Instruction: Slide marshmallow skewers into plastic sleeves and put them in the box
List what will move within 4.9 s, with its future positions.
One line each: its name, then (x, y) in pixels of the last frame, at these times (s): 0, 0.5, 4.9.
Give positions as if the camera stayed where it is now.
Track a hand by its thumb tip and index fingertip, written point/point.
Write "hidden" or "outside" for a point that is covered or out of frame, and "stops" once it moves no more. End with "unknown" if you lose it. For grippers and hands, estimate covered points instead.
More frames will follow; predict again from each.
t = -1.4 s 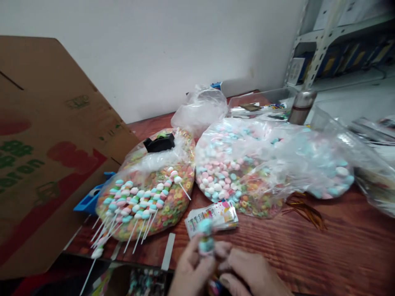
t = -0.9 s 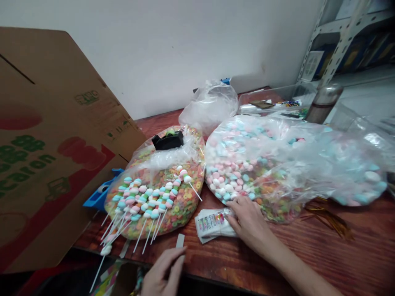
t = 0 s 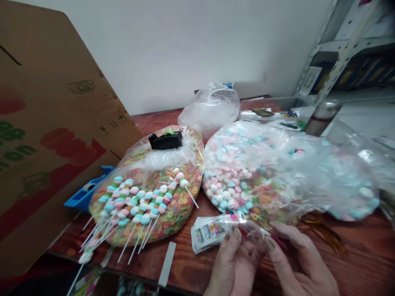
clear printed plastic sleeve: (250, 230) (263, 242) (256, 239)
left hand: (237, 231)/(242, 226) (260, 242)/(252, 232) (252, 215)/(248, 212)
right hand: (268, 244)/(271, 223) (277, 246)/(273, 245) unknown

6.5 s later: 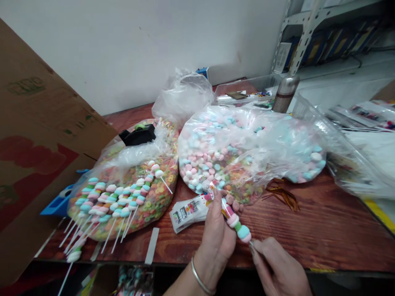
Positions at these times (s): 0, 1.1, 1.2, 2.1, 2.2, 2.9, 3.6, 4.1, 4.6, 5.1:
clear printed plastic sleeve: (225, 207) (224, 206) (225, 207) (227, 212) (228, 212) (227, 213) (228, 207) (226, 209) (232, 209) (236, 212)
pastel marshmallow skewer: (231, 218) (228, 211) (228, 211) (229, 214) (229, 213) (228, 215) (230, 209) (228, 210) (232, 210) (236, 212)
left hand: (216, 189)/(225, 193) (220, 184)/(223, 185) (216, 183)/(224, 187) (217, 187)/(226, 193) (218, 188)/(227, 193) (217, 186)/(225, 191) (224, 189)/(229, 188) (212, 186)/(224, 192) (222, 190)/(232, 196) (229, 194)/(241, 201)

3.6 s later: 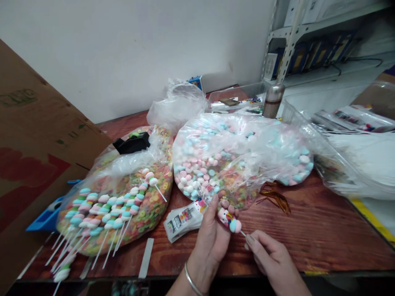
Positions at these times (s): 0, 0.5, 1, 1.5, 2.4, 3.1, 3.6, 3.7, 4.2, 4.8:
clear printed plastic sleeve: (222, 214) (221, 215) (226, 216) (230, 218) (227, 206) (222, 217) (224, 215) (227, 213) (222, 203) (251, 215)
pastel marshmallow skewer: (224, 215) (223, 217) (226, 217) (230, 218) (227, 206) (222, 217) (224, 215) (227, 213) (222, 203) (251, 215)
gold twist tie: hidden hidden hidden hidden hidden hidden hidden hidden (267, 219) (252, 219)
left hand: (217, 196)/(223, 194) (206, 192)/(218, 198) (216, 196)/(226, 202) (223, 200)/(234, 206) (240, 219)/(245, 211) (240, 243)/(241, 246) (224, 218)/(225, 218) (222, 219)/(222, 218) (214, 215)/(212, 216) (234, 227)/(243, 224)
right hand: (247, 238)/(250, 256) (250, 247)/(252, 262) (249, 245)/(244, 241) (248, 230)/(247, 252) (245, 222)/(241, 232) (241, 239)/(238, 251) (271, 206)/(269, 211) (271, 212)/(270, 219) (269, 220)/(267, 223) (250, 224)/(253, 236)

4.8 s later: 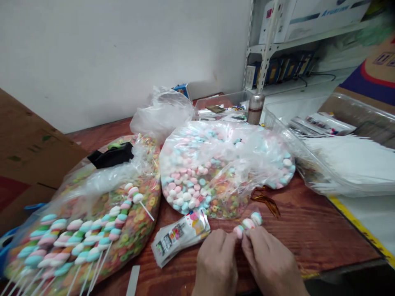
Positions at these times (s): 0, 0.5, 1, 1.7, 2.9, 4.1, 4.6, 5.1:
clear printed plastic sleeve: (246, 226) (241, 216) (234, 210) (237, 232) hidden hidden hidden hidden
pastel marshmallow skewer: (246, 226) (241, 216) (234, 210) (235, 230) hidden hidden hidden hidden
stack of printed plastic sleeves: (180, 237) (180, 237) (180, 237) (180, 237) (171, 248) (180, 236) (184, 236) (170, 247)
clear printed plastic sleeve: hidden hidden hidden hidden (176, 240) (185, 232) (188, 231) (199, 226)
gold twist tie: (247, 230) (233, 233) (231, 229) (243, 241) hidden hidden hidden hidden
left hand: (230, 241)/(238, 237) (228, 230)/(232, 229) (228, 224)/(231, 226) (225, 237)/(243, 242) (141, 293)/(136, 272) (191, 248)/(172, 219) (191, 248)/(175, 218) (214, 257)/(223, 231)
right hand: (246, 236)/(250, 249) (238, 241)/(234, 244) (234, 230)/(233, 238) (242, 241)/(247, 252) (191, 225)/(190, 225) (198, 220)/(194, 219) (202, 218)/(195, 207) (221, 212)/(218, 207)

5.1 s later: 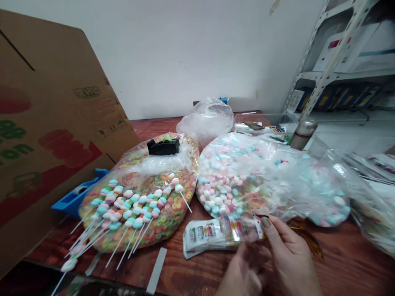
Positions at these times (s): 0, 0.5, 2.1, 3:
clear printed plastic sleeve: (238, 229) (253, 241) (249, 244) (133, 290)
left hand: (258, 261)/(263, 242) (249, 230)/(245, 228) (246, 231)/(240, 240) (117, 270)/(129, 276)
right hand: (263, 223)/(255, 218) (268, 243)/(272, 264) (264, 255)/(255, 257) (177, 251)/(172, 246)

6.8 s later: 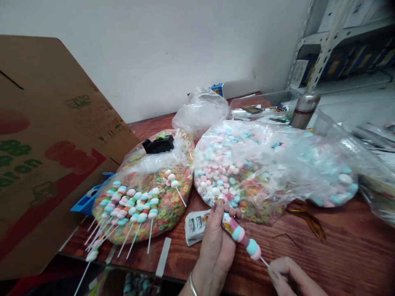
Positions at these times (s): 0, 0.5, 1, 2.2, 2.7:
clear printed plastic sleeve: (227, 221) (229, 219) (233, 219) (227, 217) (247, 228)
pastel marshmallow skewer: hidden hidden (240, 228) (233, 222) (248, 229)
left hand: (221, 200)/(224, 204) (224, 198)/(230, 201) (225, 200)/(232, 202) (217, 195)/(226, 201) (241, 213)/(251, 217)

